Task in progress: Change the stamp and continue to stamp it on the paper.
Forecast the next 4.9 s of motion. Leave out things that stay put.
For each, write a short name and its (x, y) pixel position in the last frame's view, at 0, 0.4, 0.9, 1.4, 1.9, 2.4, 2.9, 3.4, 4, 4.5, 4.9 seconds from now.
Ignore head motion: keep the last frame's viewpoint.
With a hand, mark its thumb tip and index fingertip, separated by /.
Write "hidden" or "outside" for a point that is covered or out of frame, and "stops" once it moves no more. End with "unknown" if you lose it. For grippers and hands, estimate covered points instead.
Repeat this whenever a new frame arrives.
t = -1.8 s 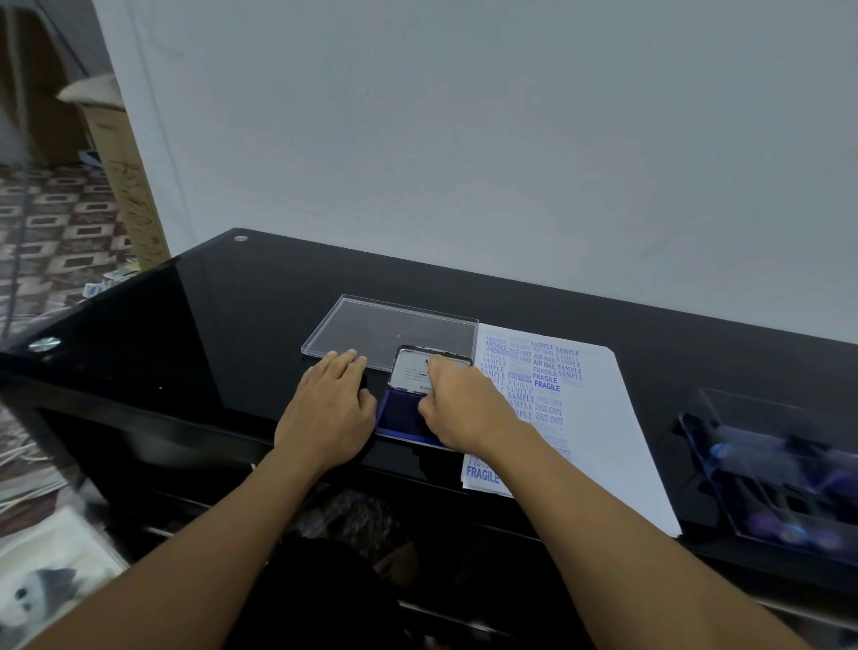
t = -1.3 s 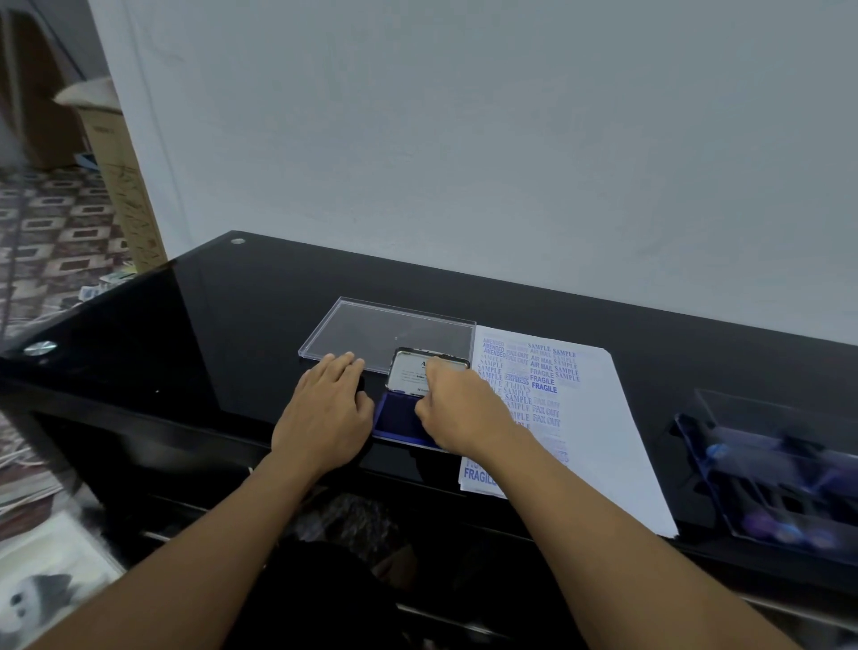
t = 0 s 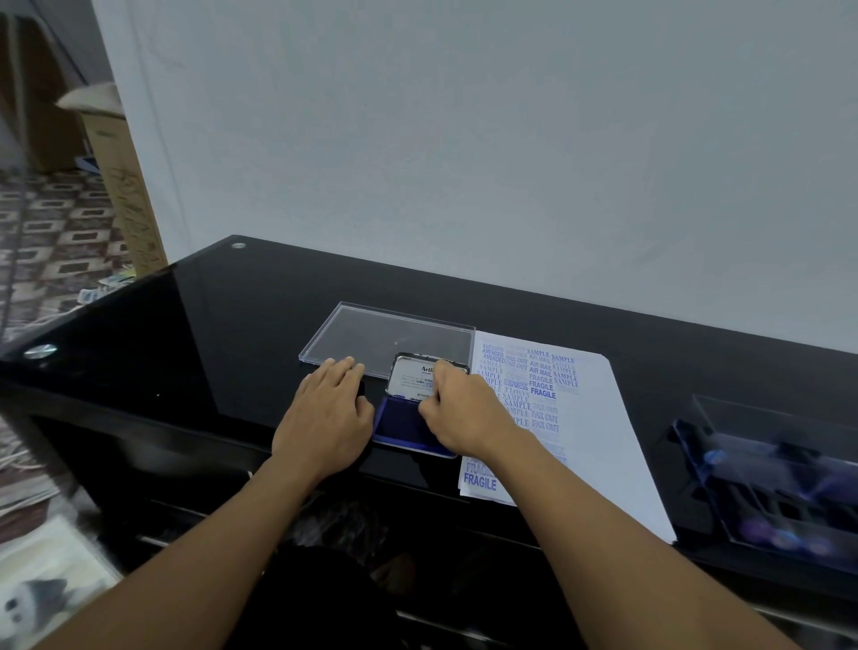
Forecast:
black rubber stamp with blue cap: (437, 398) (435, 400) (453, 388) (592, 358) (587, 376) (581, 378) (576, 383) (570, 384) stops
left hand: (362, 392)/(357, 357) (361, 393)/(357, 357) (357, 387)/(355, 353) (492, 339)/(492, 310) (535, 363)/(531, 357) (530, 376)/(529, 371) (529, 380)/(532, 383) (535, 381)/(539, 366) stops
right hand: (435, 394)/(442, 398) (431, 395)/(438, 398) (449, 378)/(456, 385) (585, 361)/(588, 359) (579, 369)/(590, 376) (571, 375)/(583, 381) stops

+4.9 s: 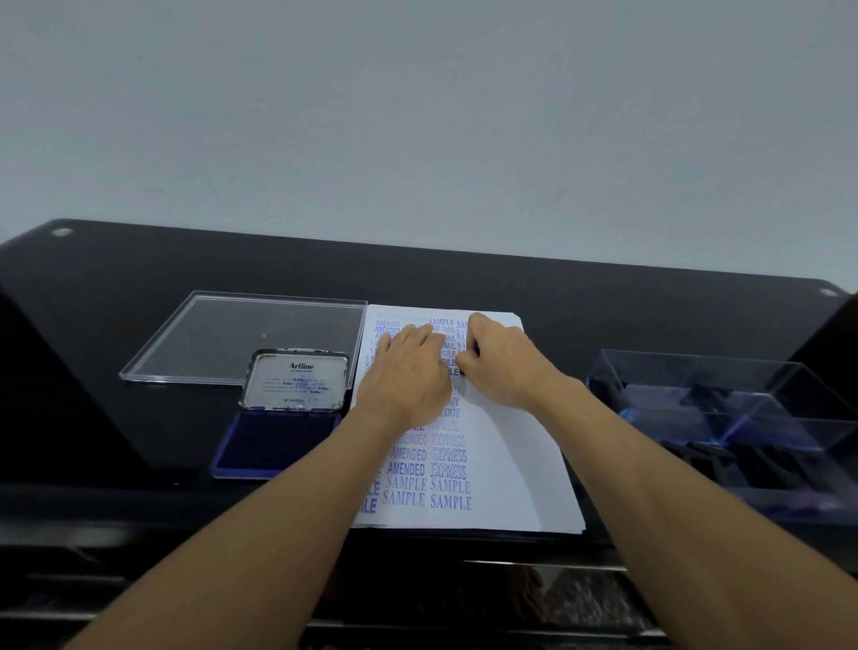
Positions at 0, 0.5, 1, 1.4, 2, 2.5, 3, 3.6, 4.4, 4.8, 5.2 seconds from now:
black rubber stamp with blue cap: (469, 357) (469, 355) (470, 356) (469, 357) (470, 356) (507, 285) (524, 252) (481, 280) (305, 401) (304, 416) (296, 415)
left hand: (436, 356)/(441, 342) (437, 356)/(442, 340) (435, 357)/(441, 343) (435, 356)/(441, 341) (430, 359)/(437, 352) (441, 300)/(442, 297) (449, 269)/(448, 261) (389, 280)/(392, 247) (209, 400)/(221, 359) (204, 411)/(210, 367) (208, 414)/(207, 366)
right hand: (468, 351)/(480, 355) (464, 349)/(476, 353) (469, 350)/(481, 353) (468, 351)/(479, 354) (467, 350)/(479, 353) (496, 276)/(504, 282) (508, 240)/(521, 238) (467, 272)/(479, 273) (299, 413)/(296, 409) (297, 426)/(297, 423) (285, 412)/(298, 419)

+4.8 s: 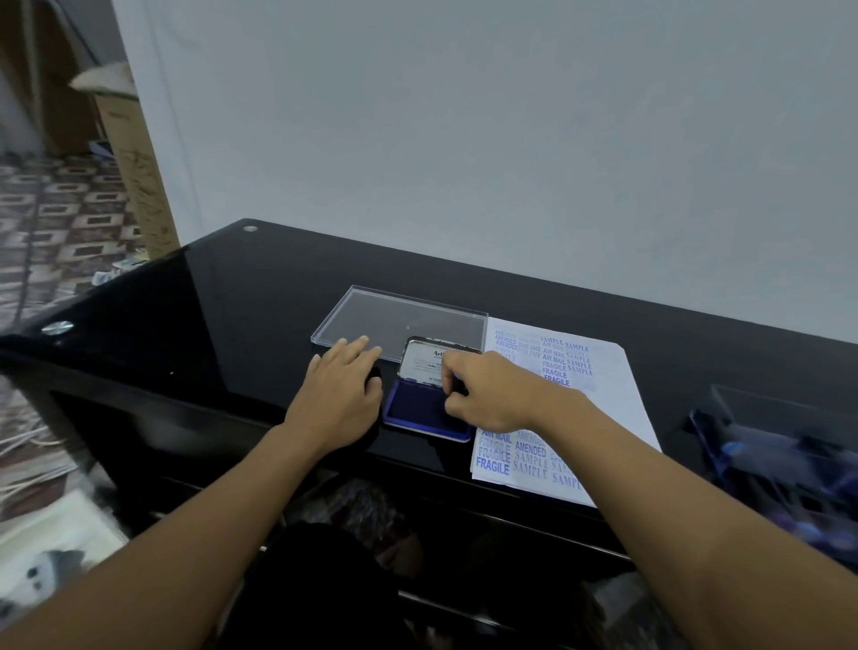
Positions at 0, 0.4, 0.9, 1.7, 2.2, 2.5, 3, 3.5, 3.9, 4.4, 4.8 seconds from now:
black rubber stamp with blue cap: (457, 389) (451, 388) (447, 387) (443, 388) (453, 388) (440, 387) (446, 389) stops

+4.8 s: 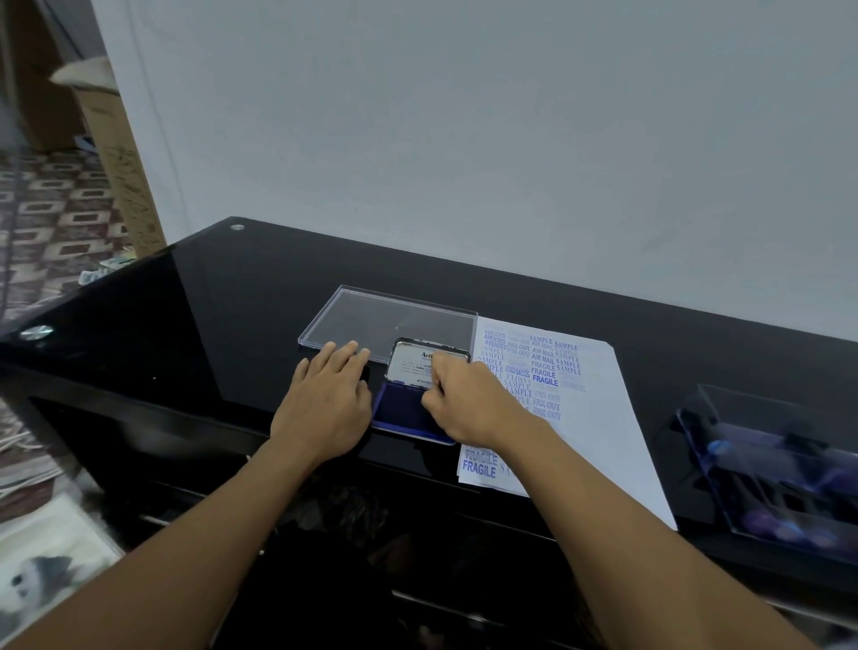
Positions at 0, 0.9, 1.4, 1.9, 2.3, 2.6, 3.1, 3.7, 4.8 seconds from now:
black rubber stamp with blue cap: (438, 389) (439, 388) (441, 385) (559, 341) (600, 365) (587, 373) (577, 376) (572, 383) (569, 384)
left hand: (360, 377)/(363, 343) (361, 376)/(364, 342) (358, 370)/(360, 335) (479, 321)/(487, 294) (539, 355)/(542, 346) (535, 370)/(539, 354) (535, 372)/(538, 372) (537, 373)/(539, 368) (540, 373)/(543, 354)
right hand: (435, 386)/(442, 391) (433, 383)/(439, 389) (435, 381)/(440, 389) (561, 335)/(572, 357) (597, 356)/(608, 363) (582, 363)/(592, 369) (571, 369)/(585, 373) (570, 373)/(582, 375) (573, 377)/(581, 376)

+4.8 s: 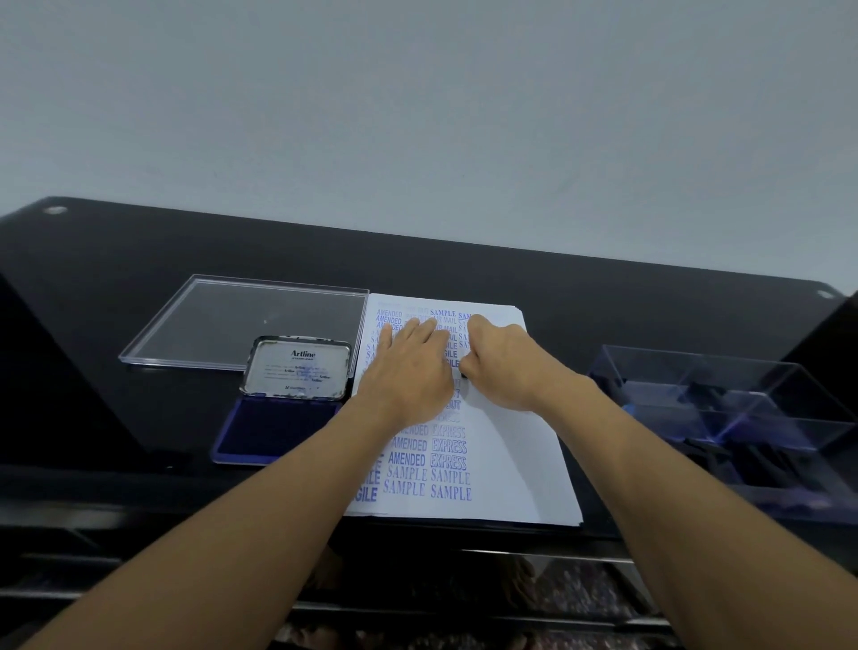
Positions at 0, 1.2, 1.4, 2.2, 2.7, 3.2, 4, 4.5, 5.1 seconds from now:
black rubber stamp with blue cap: (469, 365) (468, 361) (467, 362) (467, 360) (468, 360) (497, 331) (557, 300) (582, 310) (738, 347)
left hand: (438, 355)/(443, 330) (439, 354)/(444, 332) (437, 355)/(445, 334) (438, 353)/(443, 333) (437, 353)/(445, 330) (435, 346)/(443, 321) (408, 285)/(417, 256) (393, 276)/(401, 248) (552, 278)/(561, 253)
right hand: (473, 355)/(481, 354) (469, 347)/(480, 350) (471, 349)/(481, 354) (471, 345)/(480, 348) (469, 344)/(478, 348) (498, 310)/(509, 325) (554, 282)/(559, 291) (576, 297)/(570, 306) (756, 314)/(728, 333)

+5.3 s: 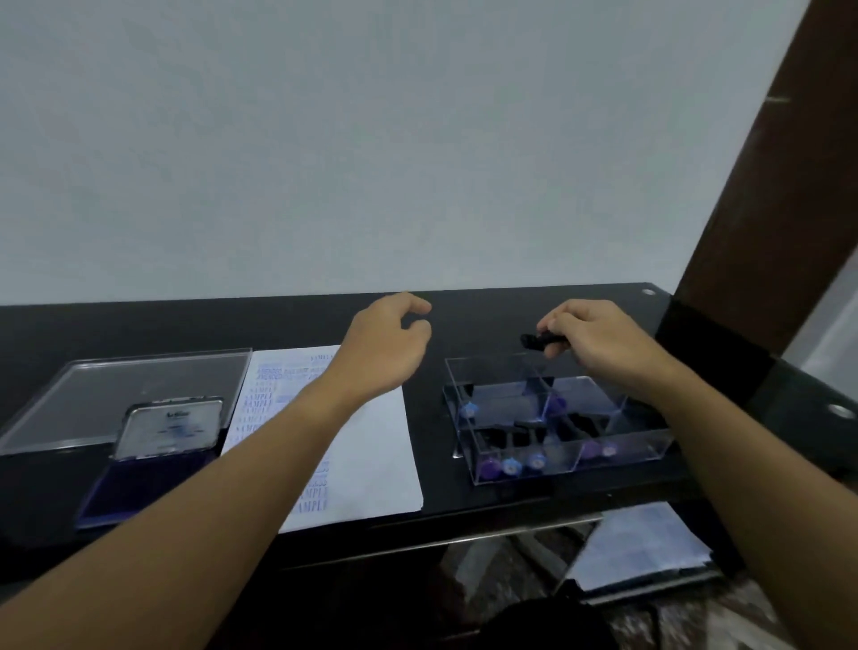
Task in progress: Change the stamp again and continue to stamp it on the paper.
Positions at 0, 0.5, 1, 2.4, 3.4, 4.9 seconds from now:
black rubber stamp with blue cap: (544, 340) (581, 365) (577, 377) hidden hidden hidden
black rubber stamp with light blue cap: (468, 398) hidden hidden (470, 394) (486, 370) (161, 425)
left hand: (418, 318)/(429, 299) (490, 364)/(491, 344) (498, 378)/(495, 356) (447, 375)/(451, 364) (393, 377)/(398, 346) (59, 452)/(71, 412)
right hand: (553, 314)/(539, 330) (571, 359)/(581, 364) (567, 370)/(577, 370) (474, 378)/(459, 391) (480, 350)/(477, 363) (131, 422)/(141, 425)

